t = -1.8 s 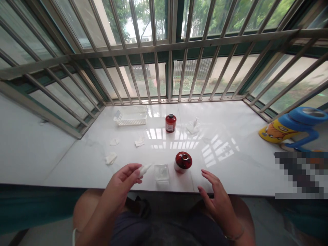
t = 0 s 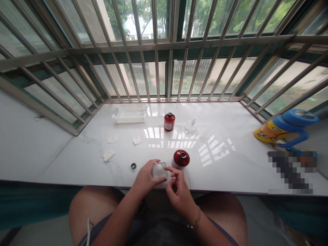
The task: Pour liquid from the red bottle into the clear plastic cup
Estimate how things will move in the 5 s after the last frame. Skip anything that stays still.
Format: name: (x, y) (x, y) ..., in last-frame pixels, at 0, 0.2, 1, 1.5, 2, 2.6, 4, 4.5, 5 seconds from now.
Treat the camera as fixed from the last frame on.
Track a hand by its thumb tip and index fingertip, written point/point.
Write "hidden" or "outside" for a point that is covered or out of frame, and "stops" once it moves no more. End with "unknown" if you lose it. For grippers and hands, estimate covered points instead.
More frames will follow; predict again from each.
black bottle cap: (133, 166) (133, 166) (133, 166) (133, 166) (133, 166) (133, 166) (184, 156) (183, 154) (182, 157)
left hand: (164, 179)/(161, 162) (164, 179)/(160, 162) (164, 179)/(160, 162) (161, 176)/(160, 163) (160, 174)/(158, 162) (136, 169)/(131, 161) (177, 169)/(174, 158) (190, 171)/(182, 149) (181, 167)/(185, 150)
right hand: (167, 184)/(171, 177) (165, 184)/(169, 177) (165, 183)/(168, 176) (163, 173)/(166, 168) (161, 170)/(165, 168) (175, 184)/(177, 174) (183, 158)/(181, 151) (180, 156)/(180, 153) (180, 160)/(184, 149)

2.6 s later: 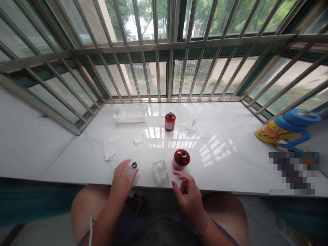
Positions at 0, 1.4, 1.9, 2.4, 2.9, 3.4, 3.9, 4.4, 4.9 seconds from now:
black bottle cap: (134, 165) (184, 155) stops
left hand: (136, 168)/(132, 160) (177, 168)/(175, 157) (190, 170)/(182, 149) (182, 166)/(185, 150) (180, 167)/(183, 147) (179, 167)/(183, 147) (182, 168)/(183, 148) (181, 165)/(183, 148) (172, 171)/(170, 148)
right hand: (175, 183)/(177, 174) (183, 157)/(182, 151) (180, 155)/(180, 153) (180, 159)/(184, 149) (183, 163)/(195, 151) (184, 163)/(192, 153) (183, 160)/(190, 155) (182, 157)/(190, 156) (176, 162)/(186, 149)

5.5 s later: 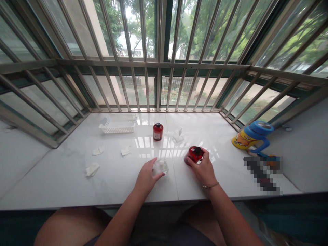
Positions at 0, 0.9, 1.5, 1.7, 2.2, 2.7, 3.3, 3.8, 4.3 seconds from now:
large red bottle: (194, 155) (199, 146) stops
small red bottle with white label: (158, 132) (160, 130) (133, 166) (123, 177) (94, 170) (98, 164) stops
clear square plastic container: (161, 167) (181, 151) stops
white pump head: (161, 164) (182, 147) stops
black bottle cap: (198, 150) (204, 140) stops
white tissue piece: (126, 151) (126, 151) (126, 151) (126, 151) (126, 151) (124, 153) (146, 176) stops
left hand: (162, 173)/(157, 158) (165, 131)/(158, 122) (139, 167)/(134, 156) (127, 177)/(122, 166) (102, 167)/(91, 160) (106, 162)/(95, 154) stops
right hand: (188, 158)/(199, 148) (194, 149)/(203, 143) (188, 150)/(190, 141) (169, 142)/(167, 138) (150, 150)/(147, 146) (126, 160)/(123, 152) (145, 197)/(137, 181) (170, 178)/(177, 167) (139, 197)/(142, 178)

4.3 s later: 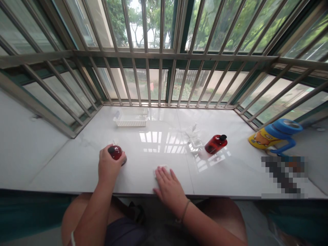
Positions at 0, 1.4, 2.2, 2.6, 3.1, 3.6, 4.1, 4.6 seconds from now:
small red bottle with white label: (116, 154) (117, 154) (117, 154) (117, 154) (117, 155) (122, 154) (128, 152) (134, 152)
clear square plastic container: (195, 146) (195, 146) (195, 146) (195, 146) (195, 146) (195, 146) (195, 146) (165, 154)
white tissue piece: (162, 169) (143, 160) (141, 165) (153, 149) (165, 133) (129, 141) hidden hidden
left hand: (123, 152)/(112, 144) (123, 152)/(112, 145) (122, 153)/(113, 145) (122, 153)/(112, 145) (122, 153)/(113, 146) (127, 153)/(118, 145) (132, 152)/(124, 144) (139, 151)/(131, 143)
right hand: (155, 188)/(156, 171) (146, 170)/(144, 159) (144, 174)/(142, 162) (159, 141)/(162, 135) (163, 135)/(164, 130) (131, 142)/(128, 141) (189, 122)/(193, 120) (165, 149)/(162, 145)

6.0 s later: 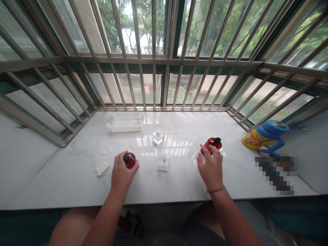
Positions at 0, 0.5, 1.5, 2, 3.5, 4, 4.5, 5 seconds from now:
large red bottle: (212, 146) (195, 137) stops
small red bottle with white label: (130, 161) (130, 161) (142, 164) stops
clear square plastic container: (163, 164) (163, 164) (173, 176) stops
white pump head: (164, 160) (164, 160) (173, 171) (173, 172) (174, 172) (173, 172) (174, 172) (177, 171)
black bottle cap: (217, 141) (199, 130) stops
left hand: (136, 160)/(127, 151) (136, 160)/(127, 151) (152, 165)/(137, 150) (174, 182)/(173, 166) (166, 170)/(165, 166) (164, 172)/(166, 164) (172, 179)/(168, 164) (175, 186)/(170, 165)
right hand: (200, 154)/(199, 145) (193, 145)/(195, 133) (170, 174)/(171, 168) (168, 179)/(172, 168) (166, 180)/(174, 166) (165, 182)/(173, 166) (166, 181)/(173, 166) (174, 175)/(175, 169)

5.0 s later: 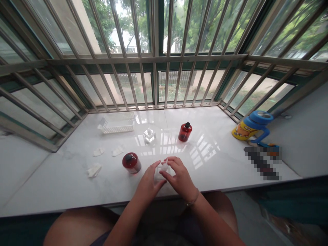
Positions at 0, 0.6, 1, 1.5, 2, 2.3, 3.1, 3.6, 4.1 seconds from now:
small red bottle with white label: (132, 163) (132, 163) (132, 163) (132, 163) (133, 162) (135, 163) (147, 169) stops
white pump head: (164, 167) (171, 168) (204, 161) (214, 152) (209, 152) (206, 152) stops
left hand: (165, 181)/(160, 162) (165, 180)/(160, 164) (159, 183)/(155, 168) (131, 173)/(126, 166) (137, 160)/(132, 151) (140, 161)/(136, 155) (148, 165)/(150, 163) (152, 169)/(146, 160) (151, 168)/(145, 163)
right hand: (162, 171)/(163, 165) (168, 172)/(169, 165) (198, 160)/(202, 156) (211, 151)/(212, 149) (195, 155)/(195, 152) (170, 173)/(169, 165) (161, 178)/(166, 166) stops

